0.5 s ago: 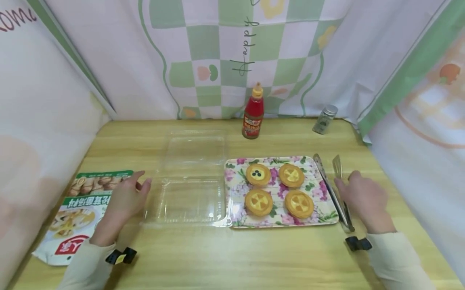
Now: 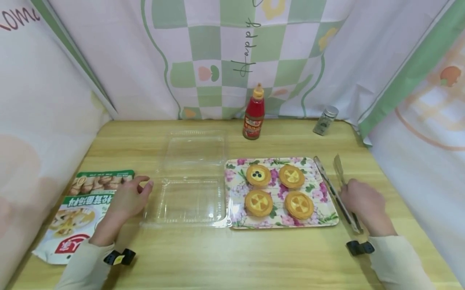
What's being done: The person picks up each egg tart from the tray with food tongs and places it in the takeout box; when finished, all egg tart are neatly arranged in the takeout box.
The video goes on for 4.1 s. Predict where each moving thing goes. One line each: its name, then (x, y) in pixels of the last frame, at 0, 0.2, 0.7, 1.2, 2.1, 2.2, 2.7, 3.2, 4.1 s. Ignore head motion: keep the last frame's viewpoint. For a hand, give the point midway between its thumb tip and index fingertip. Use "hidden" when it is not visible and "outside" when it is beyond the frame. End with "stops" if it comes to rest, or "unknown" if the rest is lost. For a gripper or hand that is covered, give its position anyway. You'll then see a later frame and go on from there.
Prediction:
metal food tongs: (341, 195) (339, 173) (365, 193) (347, 201) (339, 214) (339, 215) (340, 217) (333, 207) (214, 184)
egg tart with yellow fruit pieces: (299, 205) (299, 205) (299, 205) (299, 205) (299, 205) (298, 204) (298, 203) (288, 195) (184, 189)
right hand: (356, 190) (360, 180) (363, 186) (361, 214) (358, 226) (360, 227) (366, 230) (357, 221) (244, 191)

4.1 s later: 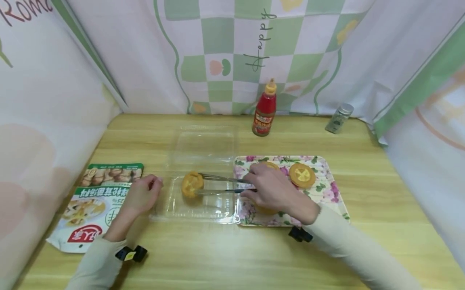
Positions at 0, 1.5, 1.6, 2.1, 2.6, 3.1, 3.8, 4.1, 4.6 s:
metal food tongs: (227, 184) (210, 199) (208, 200) (211, 203) (213, 204) (245, 176) (343, 185) (347, 191) (341, 189)
egg tart with yellow fruit pieces: (193, 185) (176, 202) stops
right hand: (253, 190) (237, 204) (236, 206) (237, 206) (239, 208) (272, 185) (367, 197) (371, 203) (364, 200)

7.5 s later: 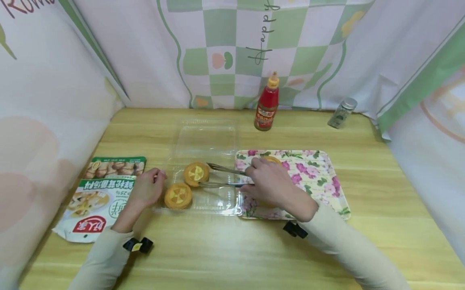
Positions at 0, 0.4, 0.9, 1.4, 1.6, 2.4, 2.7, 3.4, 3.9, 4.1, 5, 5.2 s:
metal food tongs: (229, 178) (262, 174) (297, 194) (312, 198) (315, 200) (300, 194) (286, 180) (289, 186) (291, 205) (285, 206) (242, 179) (236, 180)
egg tart with yellow fruit pieces: (268, 195) (268, 195) (268, 195) (268, 195) (268, 195) (255, 185) (241, 176) (244, 182) (254, 194) (253, 200) (217, 180) (212, 186)
right hand: (256, 186) (286, 184) (321, 203) (335, 208) (337, 210) (322, 204) (309, 188) (312, 196) (312, 210) (306, 211) (269, 183) (264, 183)

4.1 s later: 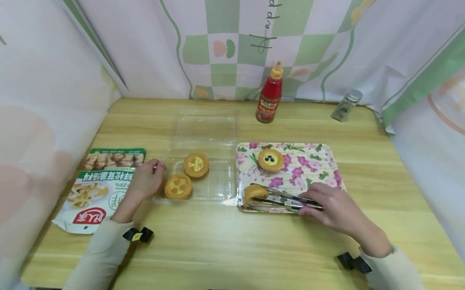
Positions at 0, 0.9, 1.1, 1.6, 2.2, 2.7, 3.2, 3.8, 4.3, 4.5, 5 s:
metal food tongs: (287, 201) (244, 173) (238, 174) (228, 183) (237, 175) (230, 179) (235, 174) (238, 171) (291, 165) (297, 166) (302, 168)
egg tart with yellow fruit pieces: (255, 194) (218, 174) (213, 179) (207, 187) (208, 183) (204, 187) stops
right hand: (308, 206) (272, 178) (267, 178) (257, 184) (263, 178) (260, 182) (262, 179) (265, 174) (314, 173) (322, 175) (327, 176)

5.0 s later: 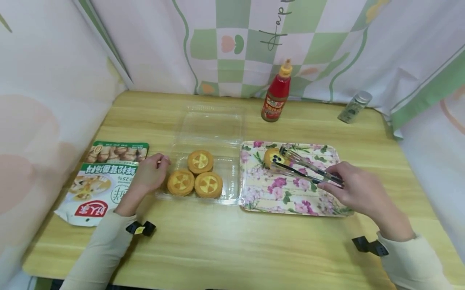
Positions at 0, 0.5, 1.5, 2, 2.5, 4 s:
metal food tongs: (307, 169) (315, 171) (308, 172) (302, 168) (266, 163) (247, 161)
egg tart with blueberries: (276, 159) (276, 159) (275, 160) (269, 154) (229, 156) (219, 163)
right hand: (332, 179) (339, 181) (332, 183) (327, 179) (291, 169) (272, 166)

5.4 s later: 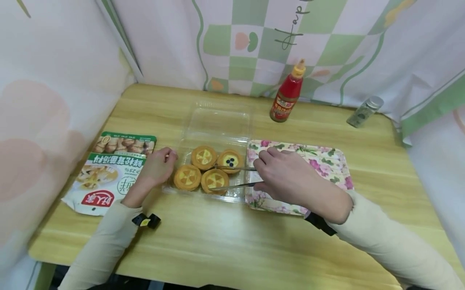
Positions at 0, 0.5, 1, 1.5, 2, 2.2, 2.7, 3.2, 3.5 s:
metal food tongs: (243, 177) (267, 160) (361, 157) (371, 178) (371, 183) (375, 185) stops
left hand: (186, 154) (185, 154) (185, 153) (184, 152) (175, 142) (172, 123) (182, 108) (178, 102) unknown
right hand: (269, 181) (289, 167) (378, 172) (382, 192) (375, 165) (333, 145) (269, 119) (272, 104) unknown

